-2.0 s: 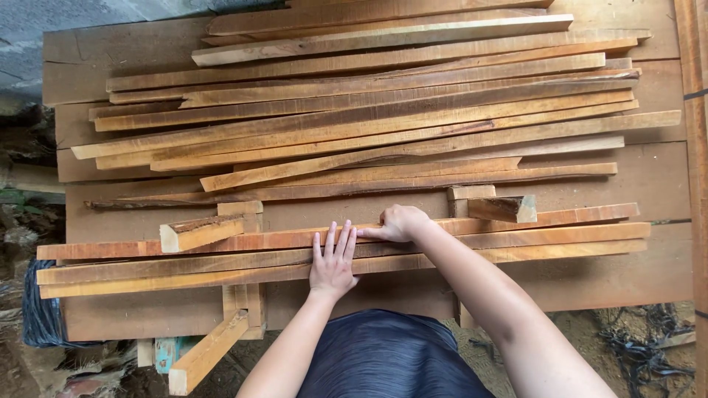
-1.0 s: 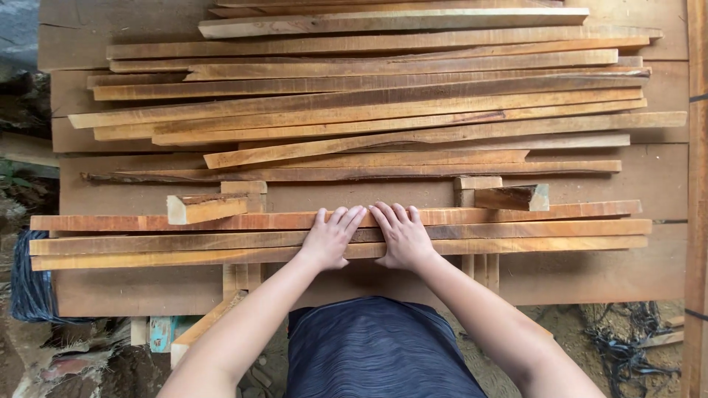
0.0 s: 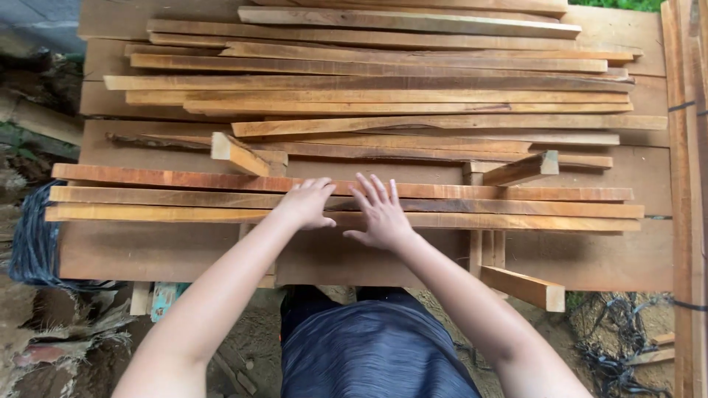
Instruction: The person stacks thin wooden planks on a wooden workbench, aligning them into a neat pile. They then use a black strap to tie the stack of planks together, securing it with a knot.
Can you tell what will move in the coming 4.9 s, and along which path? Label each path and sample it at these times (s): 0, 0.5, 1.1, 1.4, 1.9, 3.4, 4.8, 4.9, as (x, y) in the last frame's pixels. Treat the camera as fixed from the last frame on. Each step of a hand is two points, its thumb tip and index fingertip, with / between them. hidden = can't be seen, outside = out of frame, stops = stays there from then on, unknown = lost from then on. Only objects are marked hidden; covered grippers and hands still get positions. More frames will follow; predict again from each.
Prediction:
stack of thin wooden planks: (345, 203) (333, 207) (315, 204) (316, 194) (280, 170) (276, 174) (366, 190) (367, 193)
left hand: (334, 226)/(333, 185) (242, 224)/(238, 182) (241, 224)/(237, 182) (244, 222)/(232, 180) (197, 180)/(216, 197) (217, 193)/(175, 184) (369, 231)/(384, 175) (383, 228)/(399, 174)
right hand: (346, 236)/(352, 187) (286, 226)/(293, 185) (275, 226)/(283, 182) (267, 217)/(272, 186) (157, 156)/(215, 159) (241, 213)/(234, 174) (410, 220)/(427, 218) (434, 213)/(458, 227)

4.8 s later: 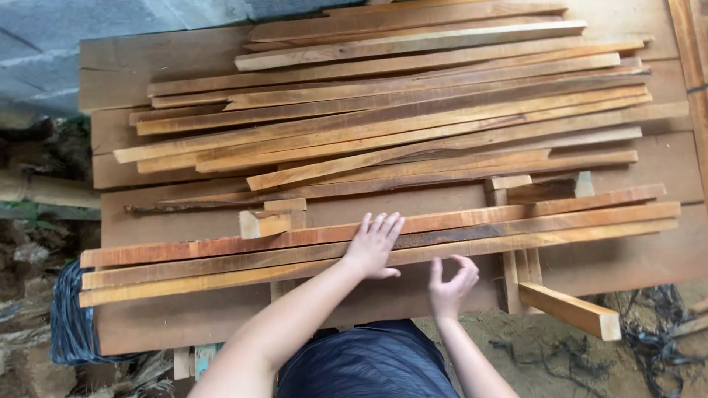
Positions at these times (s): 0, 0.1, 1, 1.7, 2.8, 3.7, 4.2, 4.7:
stack of thin wooden planks: (387, 242) (386, 244) (400, 239) (380, 244) (342, 251) (347, 243) stops
black tying strap: hidden hidden hidden hidden hidden (92, 351) (59, 346) (177, 260)
left hand: (396, 277)/(400, 218) (408, 270)/(413, 214) (421, 267)/(425, 213) (297, 276)/(298, 251) (244, 294)/(213, 267) (92, 349)/(85, 350) (75, 363)/(71, 362) (73, 366)/(73, 366)
right hand: (433, 258)/(450, 254) (455, 244)/(479, 253) (488, 228)/(474, 225) (320, 283)/(315, 250) (230, 297)/(230, 276) (91, 368)/(104, 352) (35, 327)/(36, 328) (144, 241)/(145, 230)

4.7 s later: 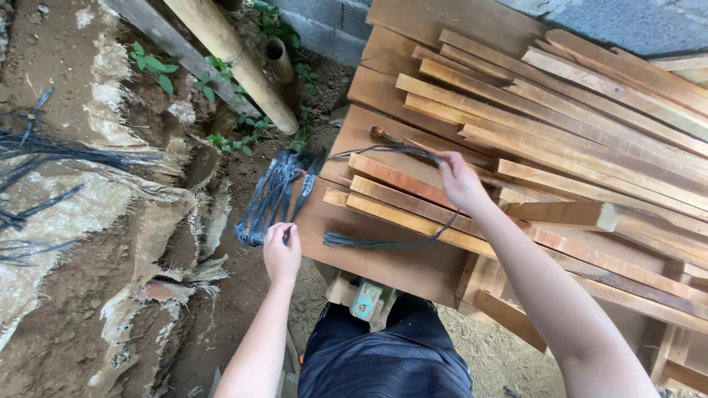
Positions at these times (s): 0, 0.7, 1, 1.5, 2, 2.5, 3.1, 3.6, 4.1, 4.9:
black tying strap: (454, 199) (488, 213) (491, 219) (488, 226) (477, 236) (472, 265) (489, 256) (483, 240) (476, 222) (472, 224)
left hand: (295, 228)/(294, 228) (416, 237)/(418, 237) (433, 239)/(435, 236) (422, 233)/(432, 223) (420, 218)/(424, 220) (419, 267)/(426, 262) (446, 280)/(460, 285) (492, 238)/(501, 239) (496, 222)/(504, 225) (501, 197)/(478, 209)
right hand: (441, 167)/(438, 158) (454, 171)/(463, 190) (459, 183)/(460, 199) (459, 187)/(460, 202) (449, 178)/(456, 189) (502, 268)/(499, 246) (517, 218)/(508, 240) (496, 227)/(492, 240) (479, 226)/(474, 222) (473, 221)/(471, 219)

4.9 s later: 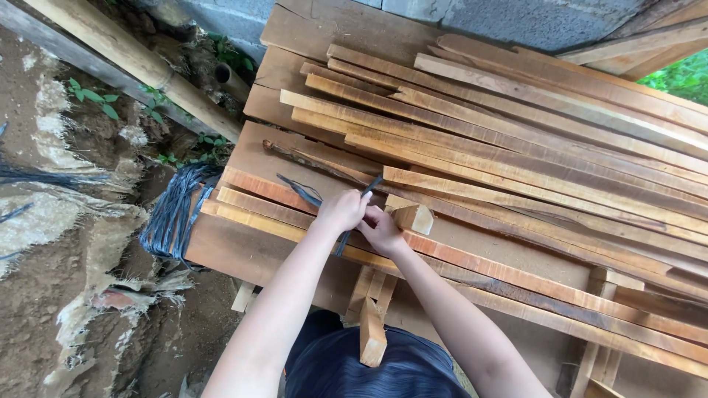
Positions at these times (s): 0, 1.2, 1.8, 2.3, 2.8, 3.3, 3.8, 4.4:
left hand: (367, 197)/(355, 210) (357, 228)/(356, 231) (353, 238)/(347, 225) (344, 223)/(345, 218) (353, 220)/(348, 232) (346, 244)/(346, 261) (341, 244)/(341, 262) (343, 218)/(350, 237)
right hand: (355, 223)/(353, 221) (361, 224)/(352, 219) (359, 231)/(355, 234) (354, 226)/(348, 221) (366, 193)/(354, 201) (359, 192)/(354, 201) (358, 196)/(361, 204) (366, 192)/(359, 196)

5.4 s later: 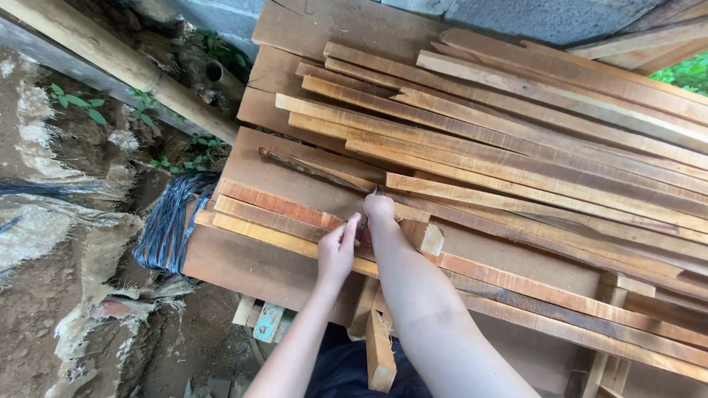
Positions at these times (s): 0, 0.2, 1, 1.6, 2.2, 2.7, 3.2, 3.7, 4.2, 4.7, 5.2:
black tying strap: (361, 229) (361, 231) (358, 224) (359, 227) (362, 232) (361, 231) (356, 242) (360, 243) (359, 237) (358, 216) (360, 216)
left hand: (352, 222)/(362, 222) (353, 228)/(348, 239) (355, 227)/(346, 241) (355, 231)/(346, 245) (366, 228)/(364, 238) (362, 228)/(363, 241) (344, 226)/(353, 233) (355, 277)/(355, 305) (340, 273)/(346, 269) (356, 179)/(352, 181) (348, 213)/(348, 210)
right hand: (374, 208)/(373, 213) (376, 204)/(375, 208) (364, 187)/(359, 194) (364, 199)/(364, 204) (363, 215)/(365, 227) (370, 194)/(362, 203) (361, 198)/(359, 206) (363, 205)/(364, 211) (363, 198)/(358, 211) (363, 194)/(355, 210) (355, 198)/(356, 213)

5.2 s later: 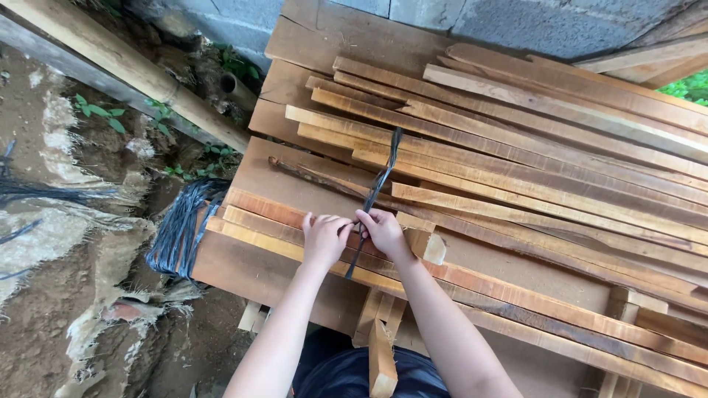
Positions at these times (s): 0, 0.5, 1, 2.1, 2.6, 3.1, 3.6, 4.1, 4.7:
left hand: (351, 226)/(351, 223) (355, 227)/(352, 227) (354, 227)/(353, 228) (344, 220)/(345, 220) (354, 221)/(352, 218) (363, 239)/(358, 237) (365, 235)/(362, 232) (363, 233)/(360, 234) (355, 237)/(358, 238)
right hand: (358, 211)/(358, 226) (362, 211)/(373, 213) (365, 232)/(355, 225) (374, 256)/(369, 254) (359, 246)/(363, 223) (362, 216)/(356, 220) (363, 210)/(356, 213) (372, 222)/(369, 224) (367, 235)/(369, 237)

